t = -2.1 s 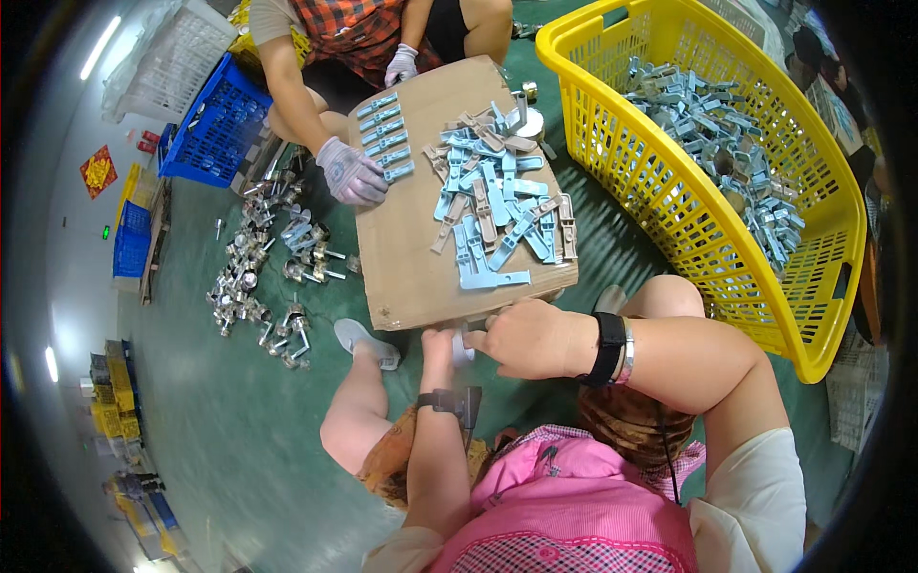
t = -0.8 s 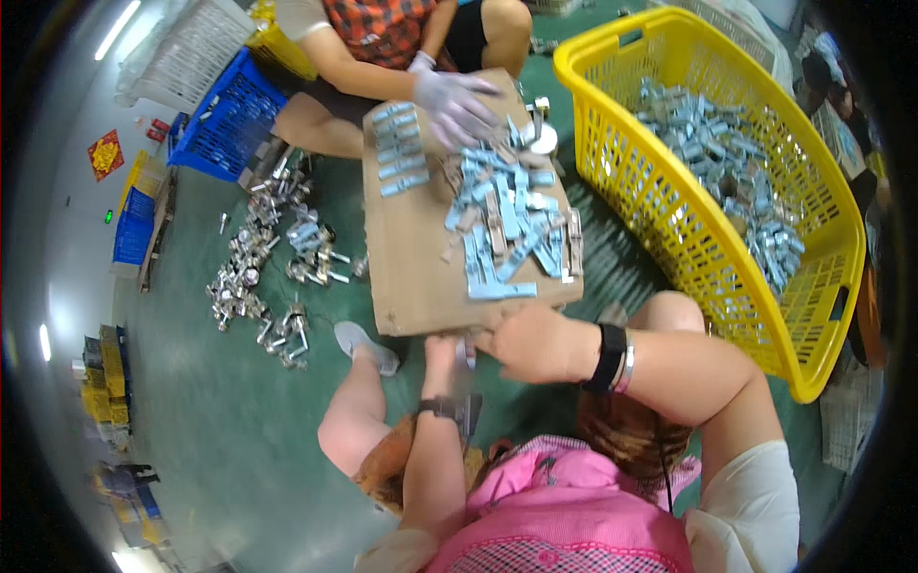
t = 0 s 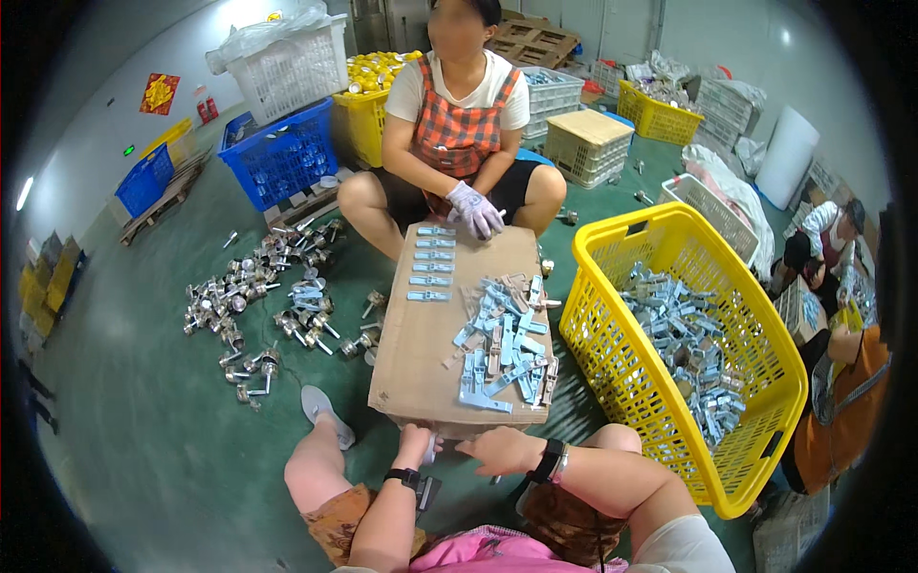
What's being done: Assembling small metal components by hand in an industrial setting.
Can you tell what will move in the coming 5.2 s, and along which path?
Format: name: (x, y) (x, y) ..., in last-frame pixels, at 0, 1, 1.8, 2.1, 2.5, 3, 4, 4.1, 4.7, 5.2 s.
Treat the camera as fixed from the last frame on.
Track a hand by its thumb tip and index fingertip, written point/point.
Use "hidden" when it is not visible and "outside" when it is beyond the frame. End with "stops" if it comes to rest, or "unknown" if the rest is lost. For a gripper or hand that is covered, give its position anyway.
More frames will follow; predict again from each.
left hand: (428, 431)/(433, 428) (423, 431)/(424, 422) (426, 431)/(428, 424) (422, 432)/(424, 426) (422, 431)/(423, 425) (423, 431)/(426, 426) (412, 426)/(400, 421) (415, 427)/(404, 422) stops

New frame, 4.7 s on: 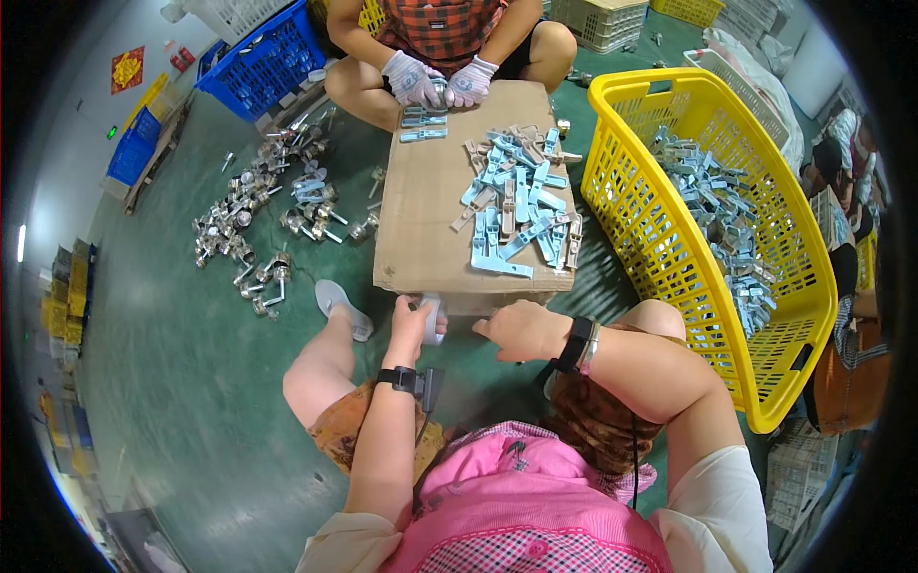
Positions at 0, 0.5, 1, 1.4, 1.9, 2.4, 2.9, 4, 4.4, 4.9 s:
roll of clear tape: (432, 319) (432, 321) (432, 319) (433, 320) (434, 321) (434, 320) (434, 320) (433, 319) (434, 321) (398, 352)
left hand: (430, 302)/(421, 297) (430, 303)/(422, 296) (429, 301)/(422, 297) (430, 301)/(423, 298) (433, 301)/(425, 296) (432, 299)/(425, 294) (433, 302)/(426, 296) (432, 300)/(426, 295) (432, 301)/(425, 296) (380, 353)/(396, 336)
right hand: (503, 353)/(483, 328) (504, 355)/(483, 329) (504, 350)/(493, 335) (504, 353)/(493, 335) (505, 357)/(485, 332) (504, 357)/(487, 331) (505, 360)/(486, 334) (505, 356)/(493, 336) (506, 357)/(487, 332) (517, 332)/(505, 311)

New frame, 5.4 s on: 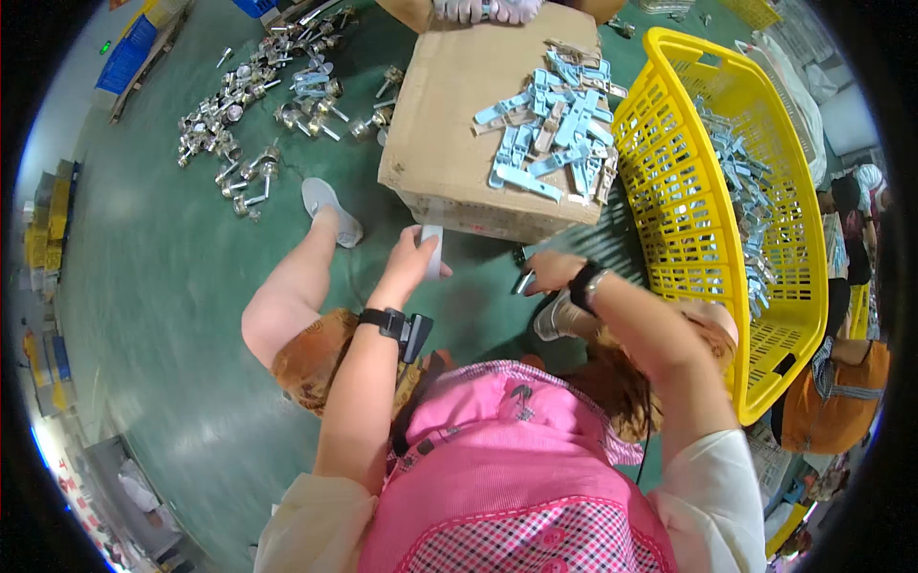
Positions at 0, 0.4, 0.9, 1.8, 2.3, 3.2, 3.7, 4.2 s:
roll of clear tape: (430, 251) (438, 243) (445, 239) (445, 231) (405, 249) (439, 253) stops
small metal cutting blade: hidden (528, 266) (533, 265) (503, 286) (499, 288) (508, 282) stops
left hand: (435, 237)/(428, 229) (445, 234)/(433, 230) (448, 229)/(439, 225) (450, 224)/(440, 215) (395, 261)/(397, 221) (446, 233)/(434, 221) (451, 242)/(443, 223) (450, 245)/(446, 227)
right hand: (534, 292)/(538, 277) (526, 278)/(543, 263) (535, 277)/(541, 279) (499, 302)/(507, 285) (497, 299)/(503, 285) (493, 298)/(513, 274) (505, 281)/(519, 257) (506, 285)/(520, 260)

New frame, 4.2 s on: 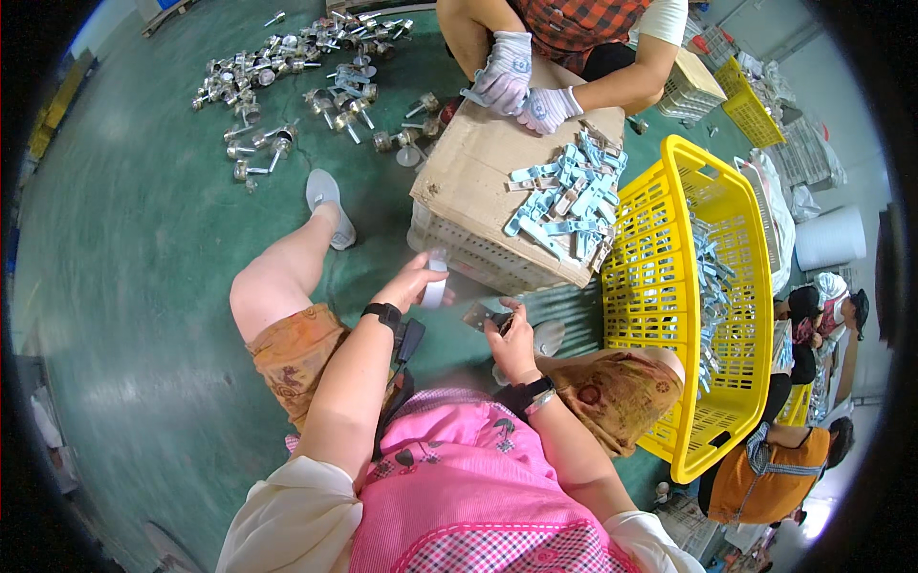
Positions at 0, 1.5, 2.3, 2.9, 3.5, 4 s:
roll of clear tape: (435, 281) (443, 276) (430, 289) (437, 283) (431, 302) (448, 305)
small metal cutting blade: (486, 318) (483, 319) (500, 276) (454, 261) (491, 293) (506, 316)
left hand: (446, 273)/(443, 257) (454, 271)/(453, 252) (443, 277)/(442, 271) (445, 268)/(448, 276) (431, 280)/(438, 288) (453, 288)/(455, 294)
right hand: (489, 322)/(505, 303) (485, 323)/(501, 303) (500, 288)/(512, 265) (463, 270)/(455, 248) (498, 306)/(496, 284) (509, 321)/(517, 304)

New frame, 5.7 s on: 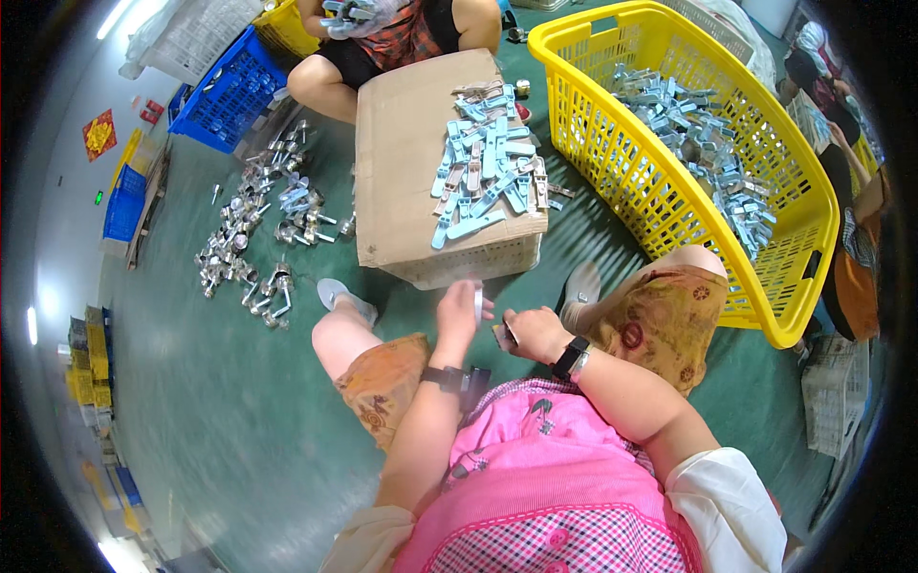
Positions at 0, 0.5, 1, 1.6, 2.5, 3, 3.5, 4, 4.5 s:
roll of clear tape: (478, 302) (480, 304) (480, 305) (386, 167) (402, 127) (396, 127) (389, 129) (320, 84) (383, 315)
small metal cutting blade: (505, 337) (506, 335) (508, 337) (505, 286) (484, 283) (491, 292) (492, 288) (482, 290) (491, 298)
left hand: (470, 282)/(481, 286) (473, 283)/(483, 287) (472, 283)/(483, 286) (373, 131)/(376, 133) (385, 100)/(395, 120) (380, 99)/(390, 117) (373, 99)/(386, 117) (258, 109)/(321, 99) (360, 308)/(392, 324)
right hand: (513, 342)/(514, 326) (516, 343)/(516, 328) (520, 344)/(518, 328) (520, 292)/(512, 263) (499, 278)/(499, 267) (505, 292)/(504, 276) (504, 289)/(506, 275) (495, 288)/(498, 276) (508, 305)/(503, 289)

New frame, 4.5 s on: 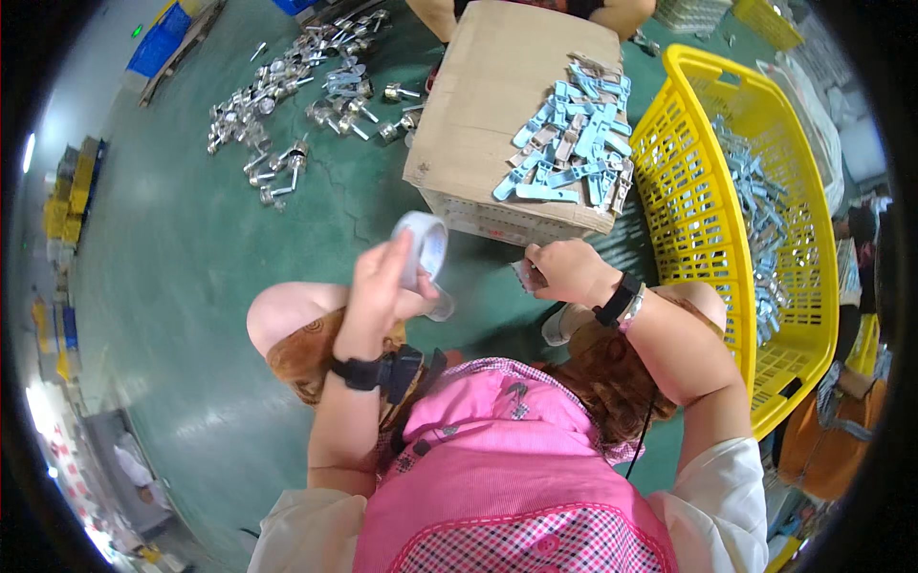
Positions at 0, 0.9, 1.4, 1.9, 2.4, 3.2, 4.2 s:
roll of clear tape: (420, 249) (461, 232) stops
small metal cutting blade: (528, 275) (534, 286) (532, 288) (539, 291) stops
left hand: (400, 233)/(424, 262) (459, 207)/(464, 221) stops
right hand: (542, 289)/(544, 271) (549, 287)/(548, 274) (551, 291)/(548, 279) (555, 295)/(552, 283) (559, 303)/(554, 291) stops

